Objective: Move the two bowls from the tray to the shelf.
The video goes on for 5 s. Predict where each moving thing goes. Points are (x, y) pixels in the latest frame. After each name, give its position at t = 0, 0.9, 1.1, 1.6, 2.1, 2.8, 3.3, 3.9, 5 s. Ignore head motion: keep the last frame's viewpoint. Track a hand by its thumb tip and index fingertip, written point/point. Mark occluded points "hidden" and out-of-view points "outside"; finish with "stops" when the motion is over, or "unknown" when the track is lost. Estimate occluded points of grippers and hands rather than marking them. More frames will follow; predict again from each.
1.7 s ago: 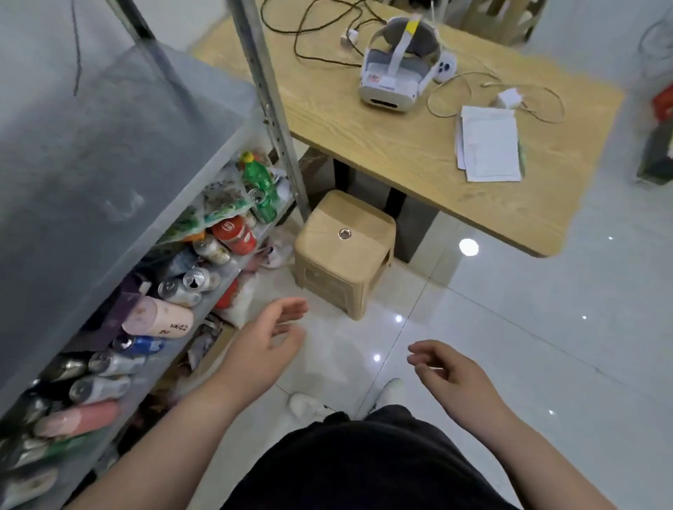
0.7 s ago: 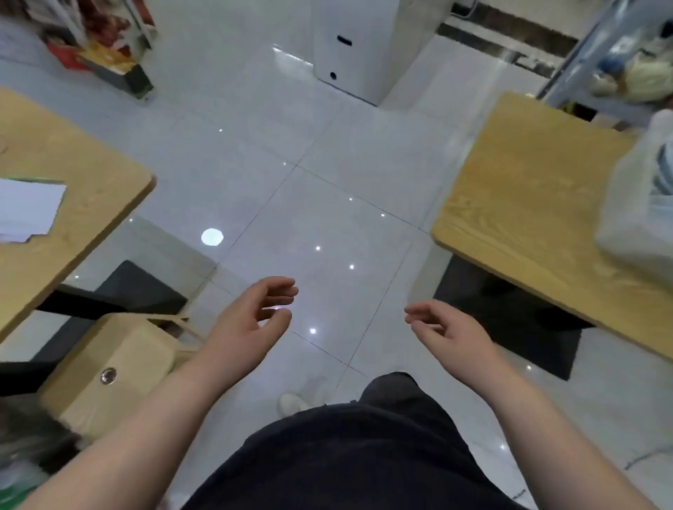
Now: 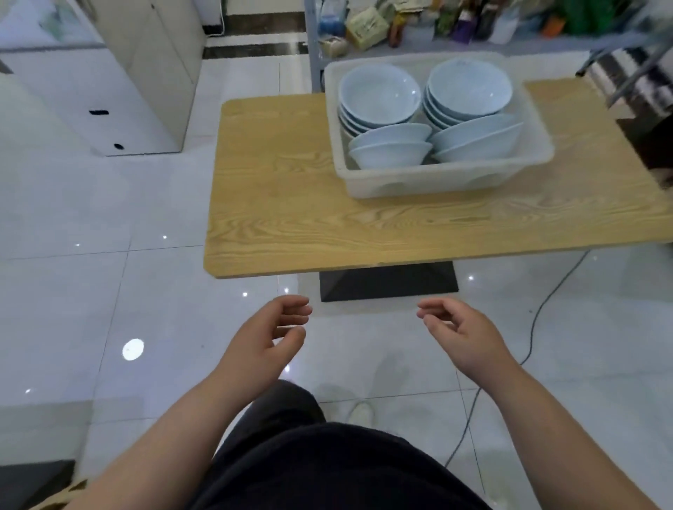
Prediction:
white ceramic bowl: (379, 95) (379, 95) (379, 95) (379, 91) (399, 61) (238, 386) outside outside hidden
white ceramic bowl: (469, 87) (469, 87) (469, 87) (469, 83) (483, 54) (281, 236) outside outside hidden
left hand: (297, 328)/(308, 302) (402, 102)/(407, 86) (411, 98)/(407, 87) (394, 121)/(396, 118) (400, 69)/(405, 66) (284, 452)/(271, 404) outside outside outside
right hand: (426, 315)/(418, 305) (488, 127)/(481, 120) (485, 87)/(477, 83) (466, 118)/(460, 113) (490, 75)/(482, 78) (341, 236)/(329, 248) (349, 477)/(370, 502) outside outside

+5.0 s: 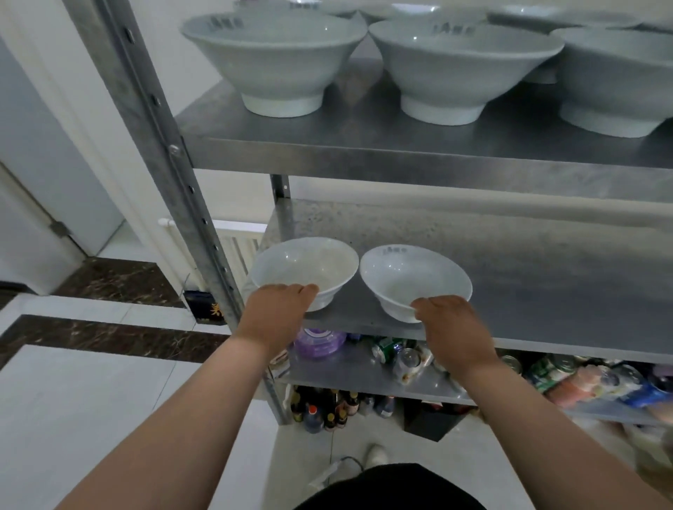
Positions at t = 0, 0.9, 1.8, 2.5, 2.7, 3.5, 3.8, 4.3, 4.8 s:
white ceramic bowl: (305, 268) (314, 229) (309, 199) (311, 202) (311, 202) hidden hidden hidden hidden
white ceramic bowl: (415, 279) (404, 238) (389, 206) stops
left hand: (288, 308)/(310, 283) (326, 297)/(325, 254) (315, 261)/(316, 219) (312, 280)/(311, 252) (311, 386)/(317, 358) outside outside outside unknown
right hand: (439, 331)/(422, 318) (396, 303)/(399, 258) (380, 264)/(380, 221) (397, 290)/(391, 268) (431, 393)/(419, 375) outside outside unknown

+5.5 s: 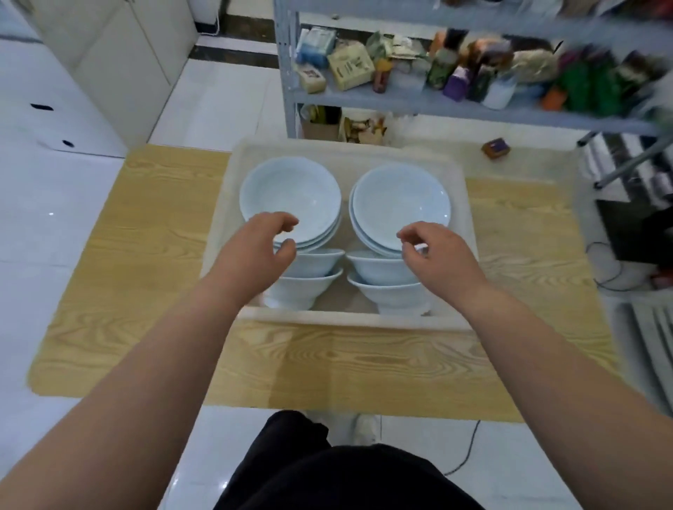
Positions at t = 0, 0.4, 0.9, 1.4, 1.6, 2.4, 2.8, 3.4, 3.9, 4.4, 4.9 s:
white ceramic bowl: (290, 197) (291, 199) (288, 196) (227, 236) (147, 365) hidden hidden hidden hidden hidden hidden
white ceramic bowl: (401, 205) (400, 205) (400, 199) (378, 203) (312, 259) hidden hidden hidden hidden hidden hidden
left hand: (290, 240)/(295, 219) (293, 250)/(293, 236) (268, 217)/(286, 217) (209, 318)/(238, 300) (151, 485)/(179, 444) unknown
right hand: (406, 245)/(398, 236) (373, 251)/(382, 239) (402, 228)/(394, 230) (414, 239)/(398, 232) (366, 292)/(349, 288) outside unknown

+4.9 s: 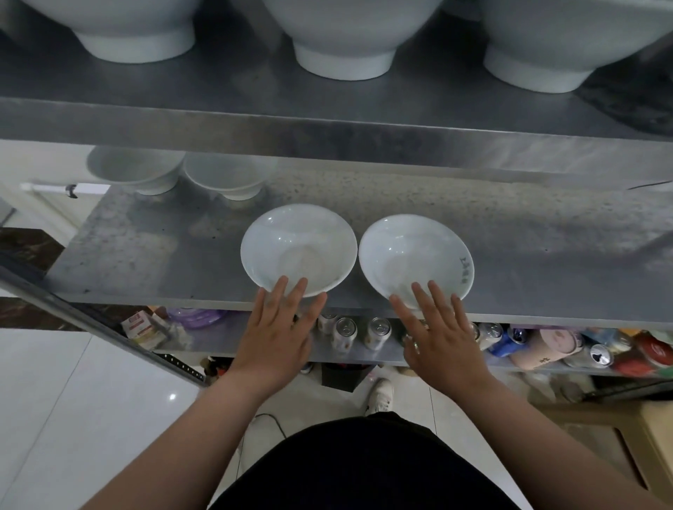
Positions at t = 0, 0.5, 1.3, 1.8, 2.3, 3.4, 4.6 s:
white ceramic bowl: (299, 249) (313, 210) (334, 175) (333, 174) (338, 179) hidden hidden
white ceramic bowl: (416, 261) (416, 216) (419, 184) stops
left hand: (308, 333)/(318, 292) (316, 289)/(324, 244) (336, 235)/(345, 190) (338, 231)/(346, 190) (357, 360)/(370, 336) outside unknown
right hand: (412, 341)/(400, 297) (403, 290)/(395, 239) (401, 242)/(400, 199) (403, 232)/(398, 195) (457, 392)/(445, 378) outside unknown

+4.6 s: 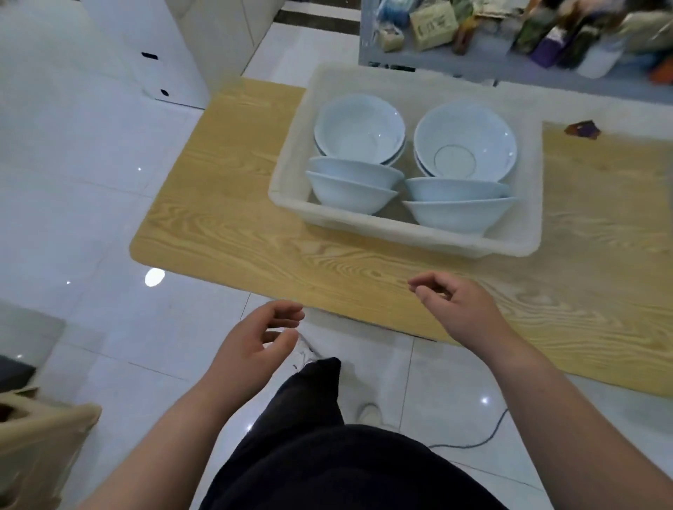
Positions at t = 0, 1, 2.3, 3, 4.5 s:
white ceramic bowl: (360, 129) (363, 119) outside hidden hidden
white ceramic bowl with inner ring: (465, 144) (471, 123) (144, 189) outside outside
left hand: (291, 332)/(303, 307) (362, 168)/(362, 167) outside/(20, 346) outside outside
right hand: (418, 288)/(408, 284) (438, 168)/(435, 169) (229, 218)/(195, 220) outside outside

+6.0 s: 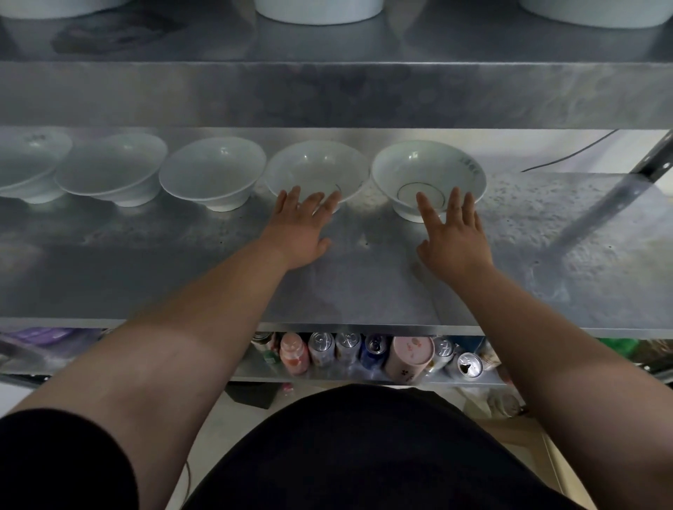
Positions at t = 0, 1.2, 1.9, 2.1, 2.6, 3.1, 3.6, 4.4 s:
left hand: (329, 238)/(334, 189) (289, 388)/(302, 355) outside outside outside unknown
right hand: (426, 239)/(424, 192) (439, 429)/(424, 406) outside outside unknown

